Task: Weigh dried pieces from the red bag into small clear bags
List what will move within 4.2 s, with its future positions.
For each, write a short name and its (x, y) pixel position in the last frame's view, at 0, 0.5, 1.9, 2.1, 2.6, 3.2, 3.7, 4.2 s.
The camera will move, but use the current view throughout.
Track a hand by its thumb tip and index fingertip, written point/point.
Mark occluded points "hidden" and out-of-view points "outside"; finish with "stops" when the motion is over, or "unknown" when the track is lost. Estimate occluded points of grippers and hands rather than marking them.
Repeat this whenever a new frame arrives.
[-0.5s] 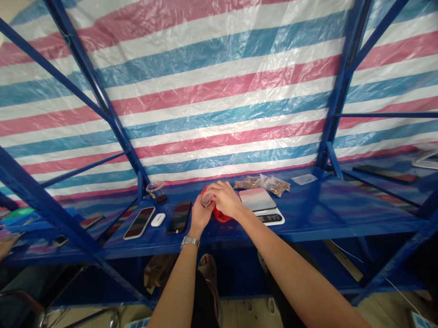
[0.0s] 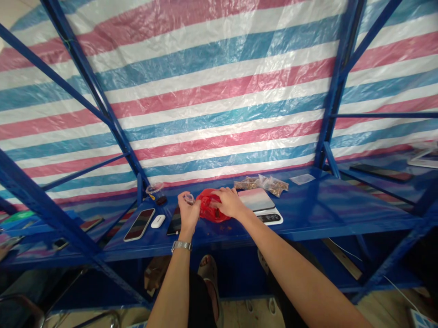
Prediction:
small clear bag of dried pieces: (188, 200) (216, 194) (254, 199) stops
left hand: (200, 200)/(191, 194) (224, 203)/(209, 183) (229, 212)/(235, 212) (228, 209)/(235, 210) (178, 215)/(183, 209) (171, 220)/(176, 216) stops
right hand: (213, 201)/(210, 194) (223, 188)/(220, 191) (261, 177)/(253, 174) stops

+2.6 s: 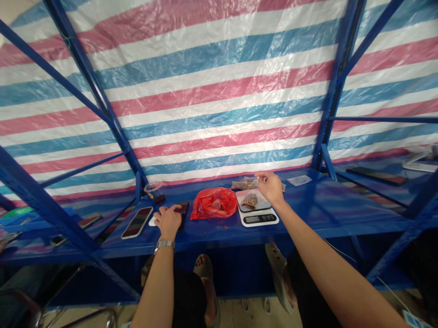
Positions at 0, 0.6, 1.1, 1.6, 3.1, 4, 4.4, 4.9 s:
small clear bag of dried pieces: (250, 199) (251, 199) (251, 199) (251, 200) (251, 199) (253, 197) (243, 197) (237, 197)
left hand: (175, 214)/(180, 208) (168, 219)/(173, 215) (166, 221)/(172, 215) (165, 220)/(170, 214) (213, 201)/(220, 200) (225, 201)/(231, 201) (235, 191)/(238, 193) (229, 189)/(232, 191)
right hand: (261, 178)/(254, 176) (261, 178)/(254, 176) (260, 178)/(253, 176) (260, 178)/(253, 176) (260, 187)/(259, 191) (256, 187)/(256, 191) (243, 188)/(242, 186) (238, 187)/(238, 180)

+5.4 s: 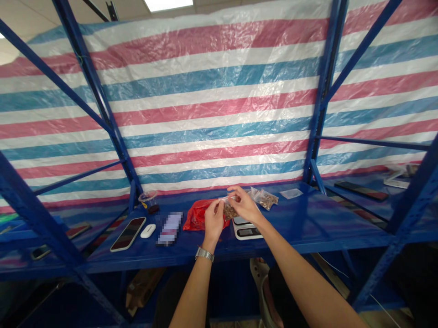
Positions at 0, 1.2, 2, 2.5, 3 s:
small clear bag of dried pieces: (229, 208) (247, 195) (235, 197) stops
empty small clear bag: (292, 193) (292, 193) (292, 193) (290, 193) (265, 185)
left hand: (224, 200)/(227, 201) (203, 202)/(203, 197) (197, 207)/(200, 206) (190, 211)/(195, 210) (212, 213)/(216, 213)
right hand: (229, 198)/(228, 191) (259, 188)/(263, 181) (234, 198)/(231, 198) (282, 197)/(281, 196) (267, 191)/(263, 187)

